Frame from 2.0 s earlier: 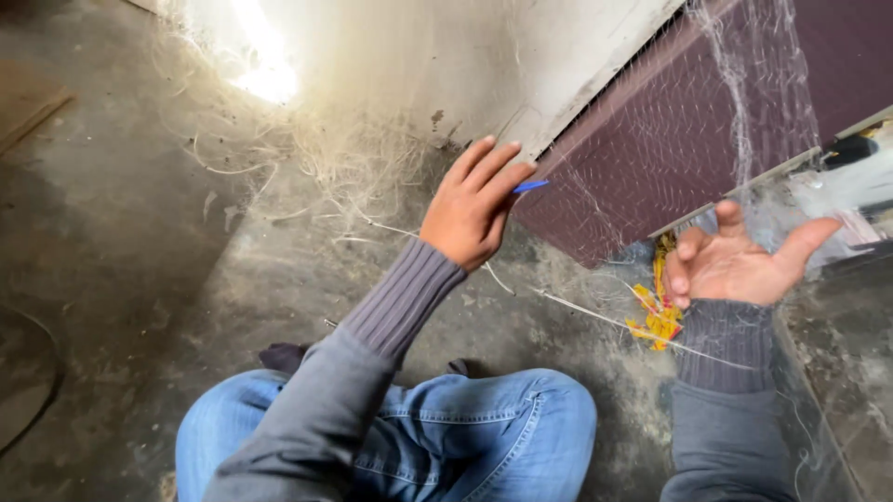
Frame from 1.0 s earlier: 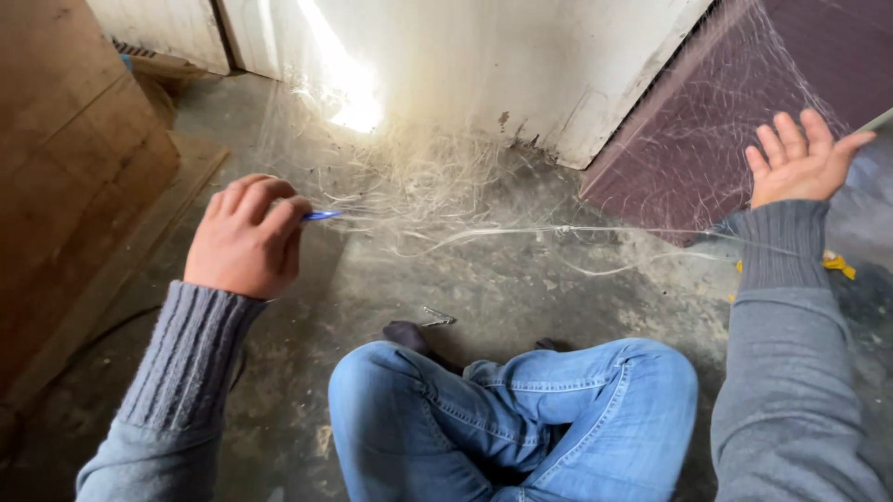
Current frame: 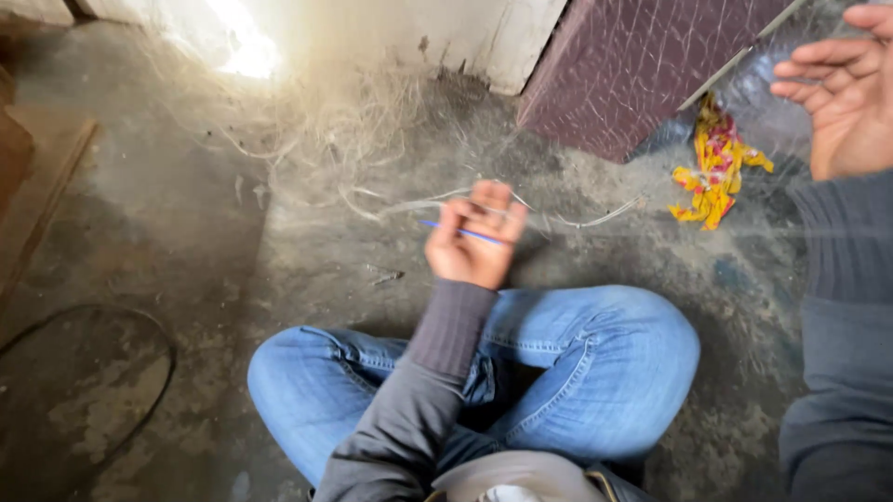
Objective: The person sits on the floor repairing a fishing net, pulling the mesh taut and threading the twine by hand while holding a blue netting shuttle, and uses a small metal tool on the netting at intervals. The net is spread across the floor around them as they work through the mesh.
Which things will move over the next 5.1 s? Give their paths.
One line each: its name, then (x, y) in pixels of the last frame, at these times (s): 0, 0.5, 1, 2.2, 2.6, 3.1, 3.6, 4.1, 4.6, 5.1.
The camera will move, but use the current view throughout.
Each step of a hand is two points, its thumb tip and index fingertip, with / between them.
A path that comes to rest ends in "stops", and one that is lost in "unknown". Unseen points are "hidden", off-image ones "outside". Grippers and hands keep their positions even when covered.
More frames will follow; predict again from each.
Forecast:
blue netting shuttle: (465, 233) (291, 352) (320, 344) (388, 358) (404, 352) (441, 172) (282, 352) (210, 324) (122, 347) (143, 394)
translucent fishing net: (377, 119) (370, 154) (335, 127) (335, 106) (355, 95) (478, 50) (391, 67) (316, 77) (298, 62) (297, 65)
left hand: (454, 212)/(466, 218) (305, 339)/(311, 326) (338, 324)/(352, 319) (423, 374)/(434, 374) (429, 348)/(432, 344) (418, 142)/(428, 134) (295, 327)/(263, 309) (235, 308)/(215, 315) (143, 325)/(114, 342) (163, 376)/(146, 356)
right hand: (885, 44)/(847, 17) (560, 115)/(580, 84) (518, 145)/(506, 118) (399, 204)/(384, 206) (514, 42)/(413, 44) (717, 50)/(643, 53) (604, 41)/(572, 31) (559, 61)/(562, 61) (526, 106)/(530, 94) (528, 134)/(487, 126)

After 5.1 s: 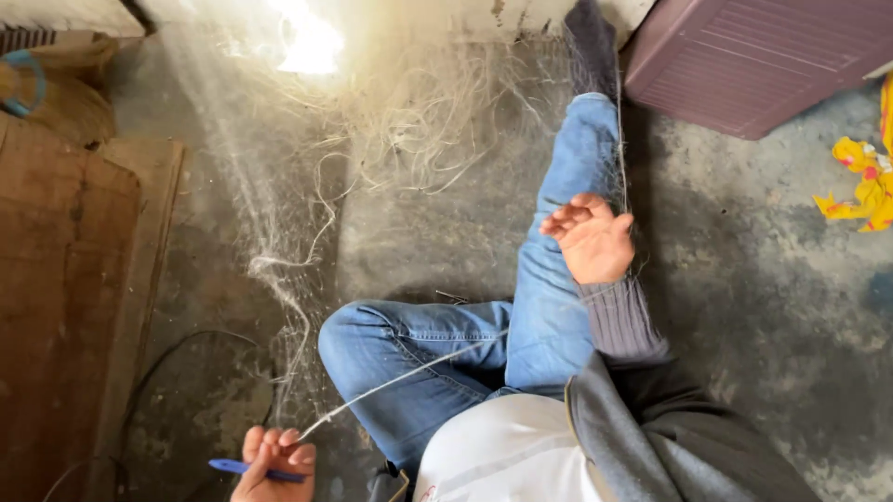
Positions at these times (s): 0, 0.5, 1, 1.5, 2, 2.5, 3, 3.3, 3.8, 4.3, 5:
blue netting shuttle: (254, 470) (286, 461) outside outside (299, 453) (311, 395) (361, 372) (486, 305) (430, 466) (422, 376) (487, 313)
translucent fishing net: (356, 146) (364, 158) (376, 216) (417, 225) (384, 166) (392, 164) (418, 147) (432, 144) (337, 189) (348, 147) (464, 55)
left hand: (268, 449)/(253, 435) (295, 438)/(283, 427) (282, 492)/(270, 488) (318, 494)/(306, 483) (312, 428)/(303, 418) (320, 374)/(319, 363) (377, 351)/(390, 341) (503, 301)/(514, 289) (438, 470)/(443, 471) (433, 375)/(421, 368) (490, 333)/(505, 324)
right hand: (629, 217)/(576, 200) (621, 214)/(563, 217) (589, 237)/(541, 247) (601, 247)/(555, 257) (571, 248)/(515, 263) (599, 248)/(540, 254) (654, 245)/(598, 241) (612, 269)/(548, 278) (414, 264)/(399, 262) (625, 25)/outside outside

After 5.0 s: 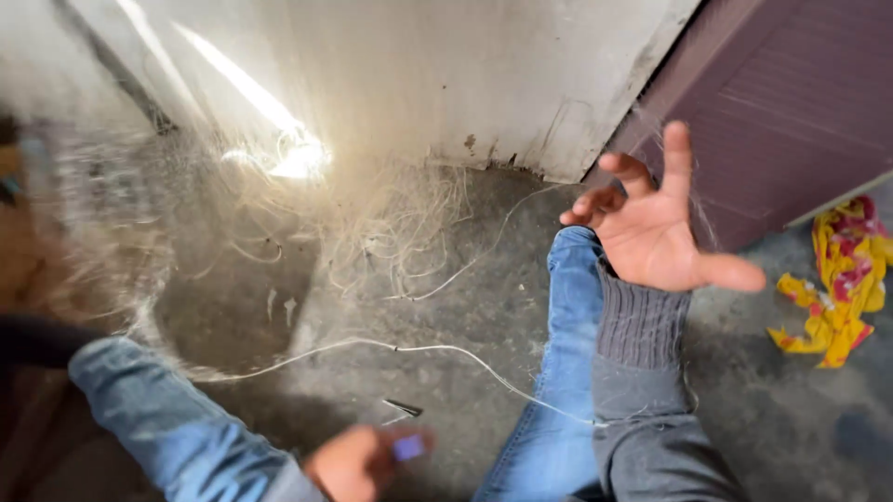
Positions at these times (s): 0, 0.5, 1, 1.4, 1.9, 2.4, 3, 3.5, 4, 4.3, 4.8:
blue netting shuttle: (406, 448) (374, 217) (203, 236) (230, 232) (219, 264) (284, 248) (382, 303) (427, 285) (323, 324) (276, 351) (296, 346)
translucent fishing net: (377, 202) (355, 225) (314, 227) (338, 217) (315, 248) (354, 232) (351, 220) (371, 224) (355, 244) (341, 245) (349, 248)
left hand: (404, 474)/(425, 462) (393, 212)/(422, 178) (200, 234)/(222, 196) (214, 236)/(234, 181) (209, 253)/(227, 195) (292, 235)/(316, 191) (380, 271)/(373, 235) (406, 281)/(430, 242) (297, 313)/(314, 281) (251, 344)/(265, 303) (283, 317)/(293, 281)
right hand: (758, 285)/(668, 130) (647, 315)/(700, 213) (731, 170)/(806, 126) (653, 181)/(694, 149) (555, 265)/(516, 244) (687, 278)/(670, 277) (761, 295)/(661, 291) (858, 260)/(750, 257) (822, 200)/(760, 187) (835, 190)/(780, 168) (762, 202)/(710, 190)

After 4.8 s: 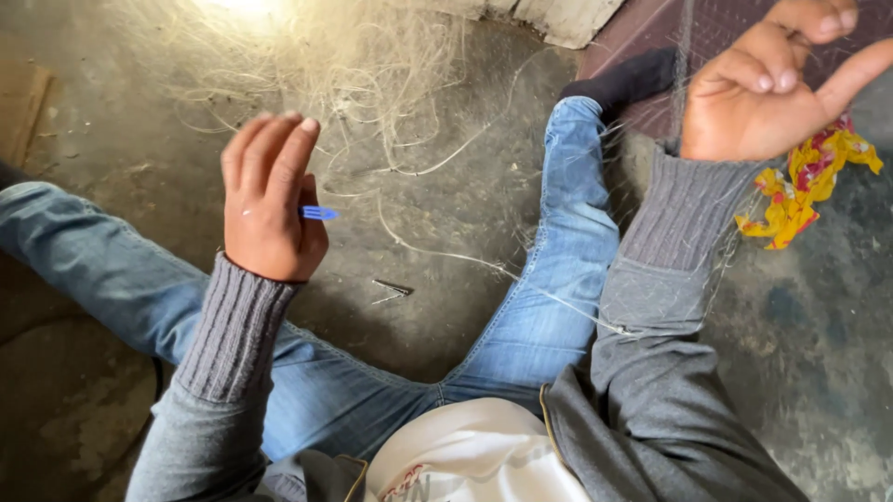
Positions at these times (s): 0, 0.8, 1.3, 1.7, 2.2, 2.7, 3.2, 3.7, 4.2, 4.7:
blue netting shuttle: (317, 213) (490, 180) (586, 187) (508, 125) (541, 122) (383, 36) outside (245, 21) (52, 52) (43, 54)
translucent fishing net: (377, 84) (416, 67) (416, 60) (437, 55) (426, 45) (460, 46) (375, 31) (388, 50) (331, 40) (378, 27)
left hand: (295, 175)/(307, 125) (542, 175)/(546, 191) (583, 174)/(603, 179) (561, 116)/(558, 132) (568, 104)/(579, 99) outside outside outside/(320, 2) outside outside
right hand: (890, 55)/(850, 30) (892, 118)/(805, 117) (869, 155)/(757, 141) (863, 173)/(761, 151) (834, 178)/(735, 170) (877, 180)/(811, 159) (855, 162)/(796, 149) (755, 96)/(718, 97) (651, 73)/(633, 91) (724, 48)/(704, 65)

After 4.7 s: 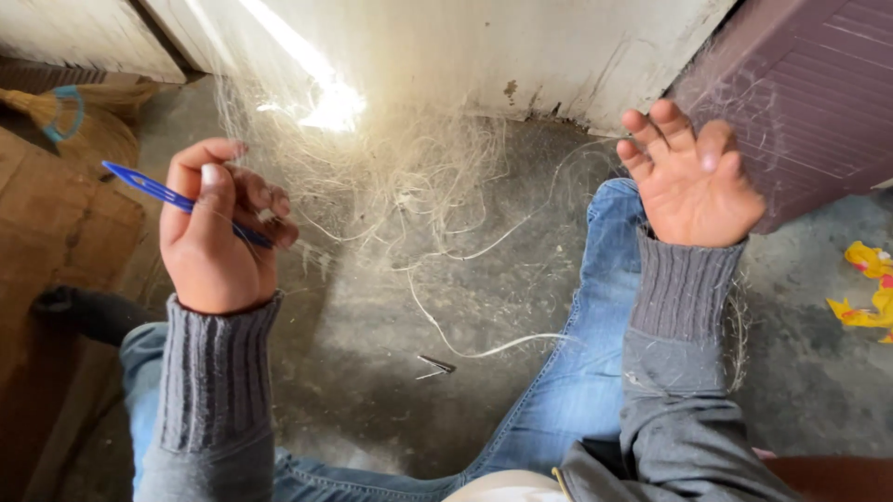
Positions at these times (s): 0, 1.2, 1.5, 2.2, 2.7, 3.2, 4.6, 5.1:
blue netting shuttle: (187, 204) (544, 285) (576, 320) (598, 312) (456, 319) (378, 142) (364, 170) (355, 172)
translucent fishing net: (405, 167) (398, 150) (397, 160) (354, 164) (346, 147) (308, 127) (302, 127) (310, 129)
left hand: (214, 163)/(234, 152) (554, 260)/(567, 264) (575, 299)/(612, 289) (564, 318)/(616, 280) (425, 281)/(477, 255) (385, 131)/(407, 124) (368, 151)/(386, 155) (359, 150)/(380, 155)
right hand: (723, 159)/(706, 173) (639, 240)/(620, 211) (584, 230)/(553, 216) (653, 162)/(535, 62) (693, 147)/(514, 69) (601, 145)/(443, 154) (615, 105)/(470, 134) (630, 108)/(508, 143)

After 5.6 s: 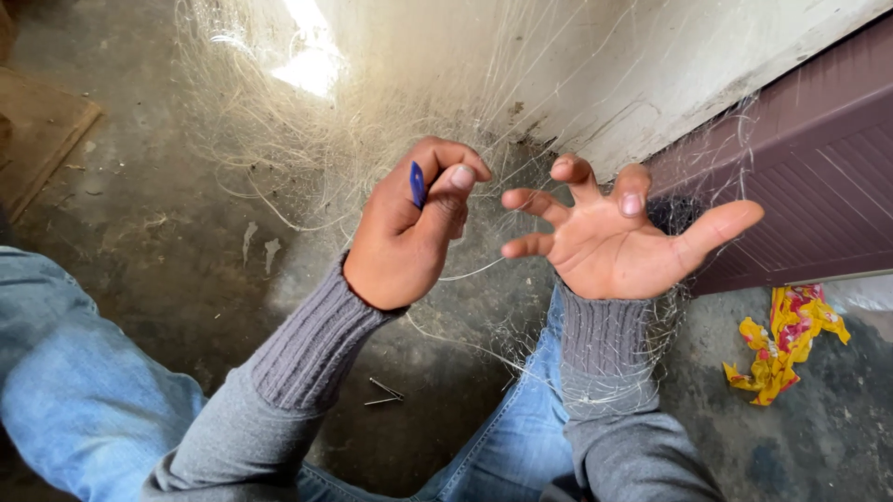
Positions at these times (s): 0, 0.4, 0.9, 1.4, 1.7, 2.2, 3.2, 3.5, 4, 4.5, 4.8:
blue netting shuttle: (417, 187) (459, 214) (450, 231) (457, 220) (408, 240) (439, 316) (508, 483) stops
translucent fishing net: (391, 139) (386, 142) (416, 135) (436, 132) (452, 149) (412, 168) (431, 174) (416, 177) stops
small metal nail clipper: (385, 392) (385, 392) (385, 392) (385, 392) (385, 392) (385, 392) (394, 388) (424, 363) (491, 279) (506, 336) (525, 334)
left hand: (465, 172)/(482, 180) (481, 189)/(484, 160) (482, 190)/(464, 168) (471, 189)/(481, 159) (437, 195)/(452, 156) outside/(624, 499) (381, 378)/(383, 370) (421, 375)/(423, 372) (488, 250)/(487, 245) (504, 295)/(513, 282) (529, 295)/(534, 277)
right hand: (756, 206)/(633, 215) (735, 197)/(631, 200) (749, 214)/(638, 206) (727, 210)/(644, 206) (728, 210)/(625, 213) (723, 222)/(605, 205) (721, 207)/(609, 196) (714, 209)/(600, 195) (703, 227)/(582, 208) (698, 221)/(577, 212) (709, 223)/(590, 217)

